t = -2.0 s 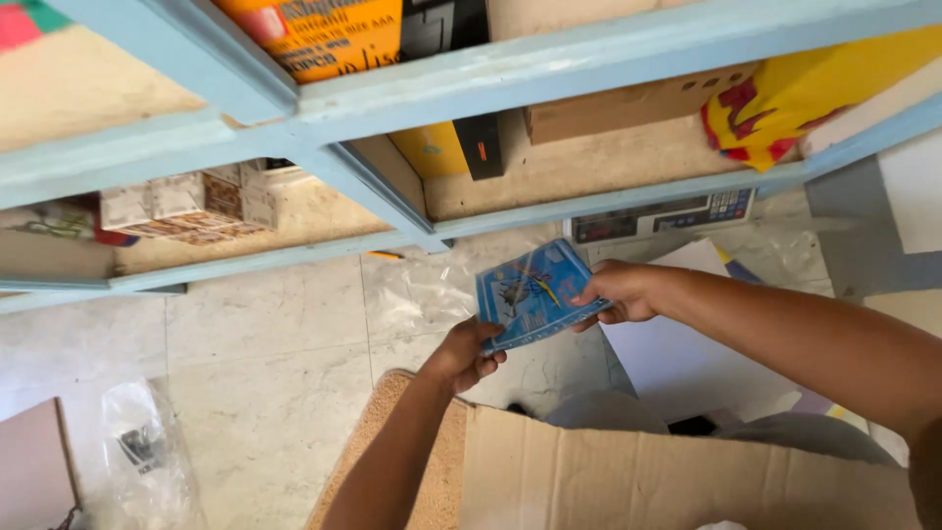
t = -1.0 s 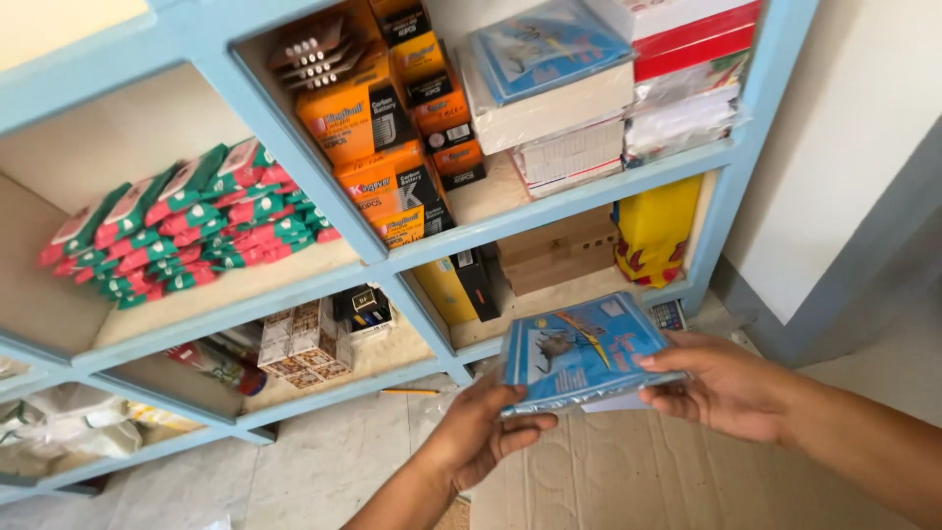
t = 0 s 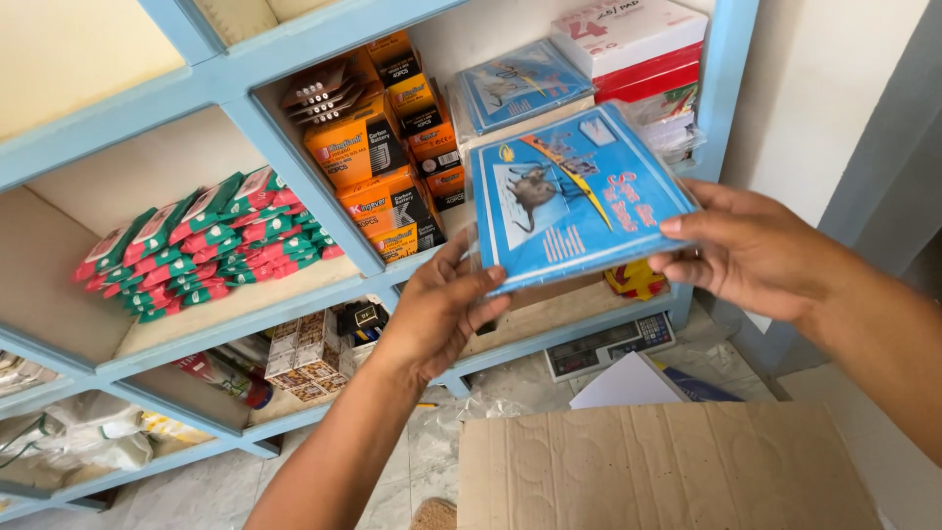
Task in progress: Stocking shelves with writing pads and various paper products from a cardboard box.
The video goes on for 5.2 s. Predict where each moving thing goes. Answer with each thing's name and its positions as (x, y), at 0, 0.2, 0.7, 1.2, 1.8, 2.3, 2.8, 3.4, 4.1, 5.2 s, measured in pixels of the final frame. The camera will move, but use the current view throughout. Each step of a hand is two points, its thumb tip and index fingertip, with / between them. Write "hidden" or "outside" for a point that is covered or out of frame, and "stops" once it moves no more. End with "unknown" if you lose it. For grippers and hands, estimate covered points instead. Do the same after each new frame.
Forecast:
blue plastic-wrapped pack of pads: (574, 196) (566, 159) (543, 94) (542, 90) (545, 103) (540, 99) (533, 92) (527, 81) stops
left hand: (496, 272)/(488, 227) (491, 233)/(488, 192) (472, 143)/(476, 124) (485, 140)/(470, 127) (496, 164)/(478, 126) (494, 152)/(489, 138) (495, 143)/(493, 134) (495, 138)/(490, 130) stops
right hand: (672, 225)/(649, 196) (655, 183)/(633, 159) (621, 93)/(611, 97) (612, 93)/(605, 97) (611, 116)/(614, 88) (617, 98)/(615, 87) (611, 96)/(612, 88) (604, 94)/(605, 88) stops

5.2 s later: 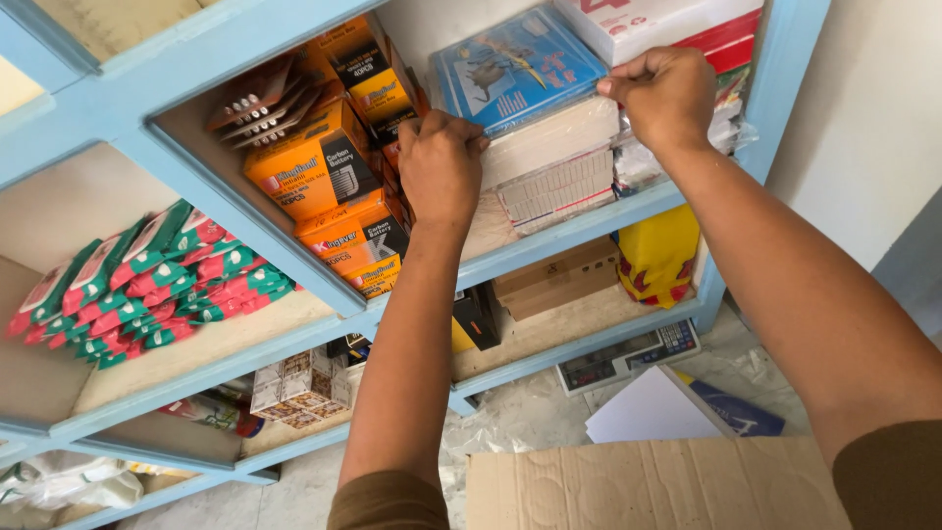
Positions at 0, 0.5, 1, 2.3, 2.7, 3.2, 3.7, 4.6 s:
blue plastic-wrapped pack of pads: (515, 68) hidden hidden hidden hidden hidden hidden (513, 147)
thick stack of white writing pads: (651, 409) (651, 409) (651, 409) (630, 374) (628, 382) (665, 370) (652, 320) (655, 415)
left hand: (479, 143)/(477, 131) (492, 165)/(487, 157) (642, 426)/(656, 411) (643, 438)/(654, 408) (646, 445)/(661, 417) (650, 434)/(624, 401) (631, 363)/(593, 353) (594, 387)/(570, 385)
right hand: (601, 83)/(614, 79) (631, 183)/(642, 180) (690, 372)/(688, 354) (679, 425)/(690, 396) (668, 417)/(677, 399) (701, 376)/(689, 346) (718, 331)/(711, 285) (690, 379)/(702, 349)

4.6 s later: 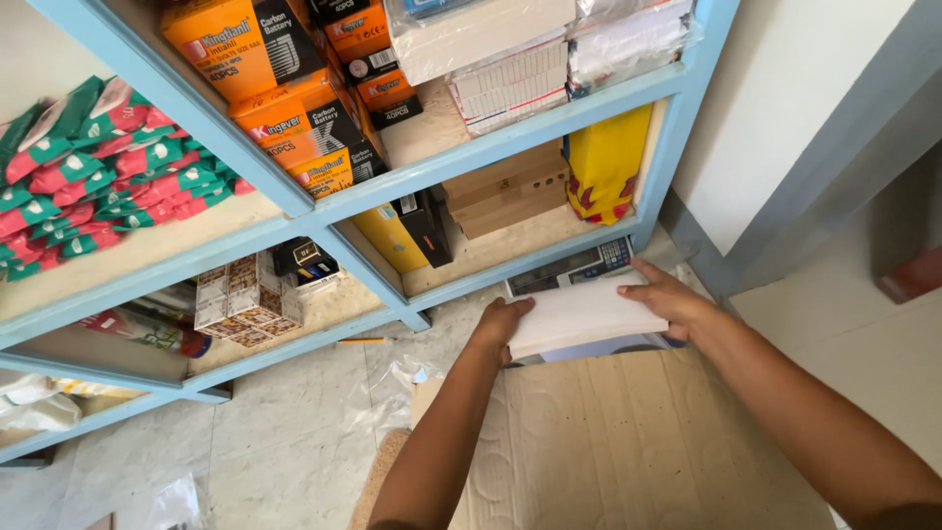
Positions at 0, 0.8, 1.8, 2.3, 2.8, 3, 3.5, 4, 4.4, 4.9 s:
thick stack of white writing pads: (583, 315) (568, 303) (575, 292) (556, 196) (532, 69) (514, 11) outside outside outside outside
left hand: (532, 300)/(510, 301) (493, 290)/(490, 281) (496, 273)/(492, 270) (451, 175)/(450, 173) (392, 41)/(406, 57) outside/(386, 11) outside outside/(388, 6) outside (413, 73)/(379, 18)
right hand: (618, 290)/(630, 264) (612, 280)/(623, 260) (630, 266)/(620, 275) (633, 152)/(613, 159) (624, 2)/(612, 16) outside outside outside outside outside

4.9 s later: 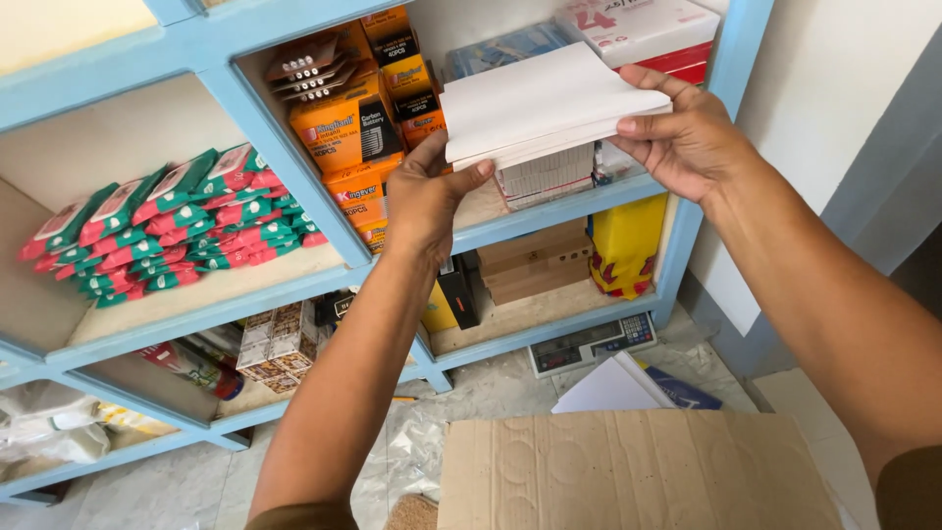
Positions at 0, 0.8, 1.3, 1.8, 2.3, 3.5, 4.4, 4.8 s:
thick stack of white writing pads: (545, 103) (534, 87) (529, 79) (530, 72) (527, 68) (522, 72) (519, 67) (510, 71)
left hand: (492, 166)/(467, 126) (483, 144)/(452, 109) (485, 143)/(448, 116) (489, 141)/(445, 113) (490, 136)/(446, 111) (488, 130)/(446, 109) (487, 128)/(446, 101) (485, 124)/(446, 95)
right hand: (624, 121)/(622, 70) (603, 107)/(607, 58) (597, 108)/(608, 62) (591, 106)/(615, 66) (585, 97)/(614, 59) (575, 96)/(604, 57) (572, 100)/(616, 43) (544, 129)/(590, 54)

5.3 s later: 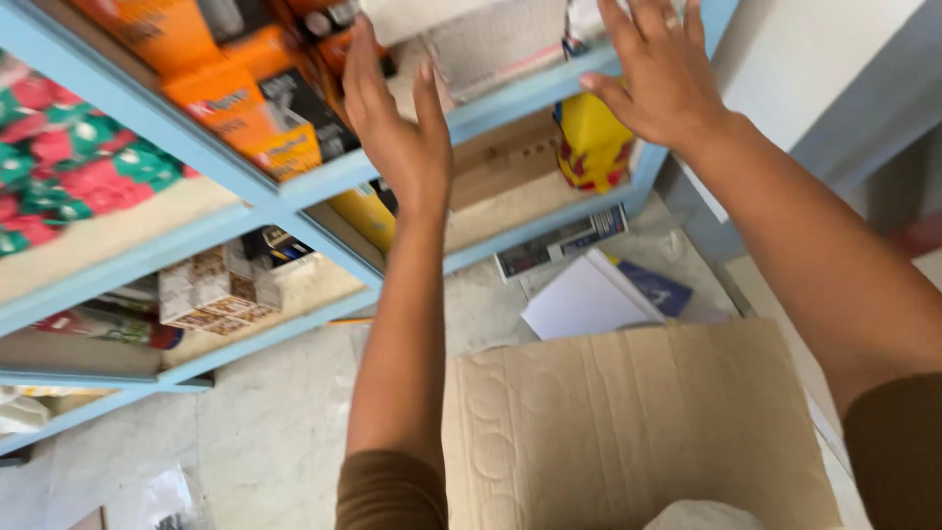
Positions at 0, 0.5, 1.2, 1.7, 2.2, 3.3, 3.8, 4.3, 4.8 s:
thin white lined writing pad: (589, 300) (589, 300) (608, 241) (592, 246) (581, 245) (592, 248) (613, 244) (623, 194) (591, 189)
left hand: (421, 65)/(364, 24) (583, 283)/(583, 263) (586, 300)/(577, 285) (588, 300)/(577, 286) (586, 301)/(573, 292) (581, 306)/(568, 299) (579, 316)/(563, 316) (595, 255)/(573, 239) (546, 255)/(539, 240)
right hand: (585, 84)/(603, 2) (653, 271)/(654, 257) (624, 312)/(633, 266) (624, 317)/(634, 282) (617, 299)/(618, 270) (629, 298)/(649, 266) (660, 254)/(652, 238) (687, 201)/(679, 179) (669, 202)/(661, 176)

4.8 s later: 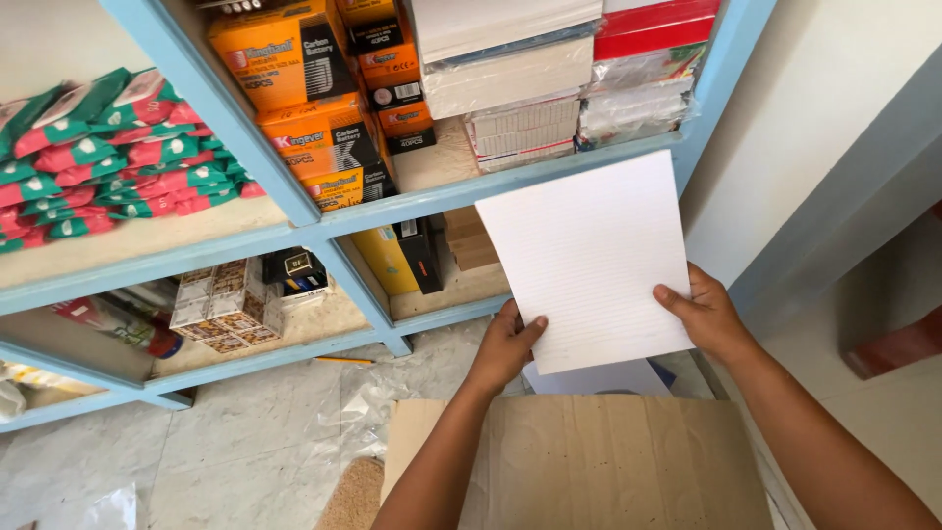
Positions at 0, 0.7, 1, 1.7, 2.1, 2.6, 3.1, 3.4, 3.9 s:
thin white lined writing pad: (592, 262) (568, 272) (555, 184) (521, 63) (521, 47) (516, 39) (513, 18) outside outside
left hand: (545, 317)/(541, 304) (478, 299)/(489, 285) (452, 216)/(459, 201) (424, 81)/(444, 100) (426, 68)/(448, 89) (427, 114)/(428, 73) (424, 81)/(410, 49) (425, 66)/(415, 37) (435, 61)/(412, 35)
right hand: (652, 289)/(648, 266) (651, 295)/(628, 267) (656, 201)/(637, 182) (614, 58)/(595, 63) (621, 39)/(602, 43) (647, 78)/(616, 27) (629, 44)/outside (616, 21)/outside (598, 22)/outside

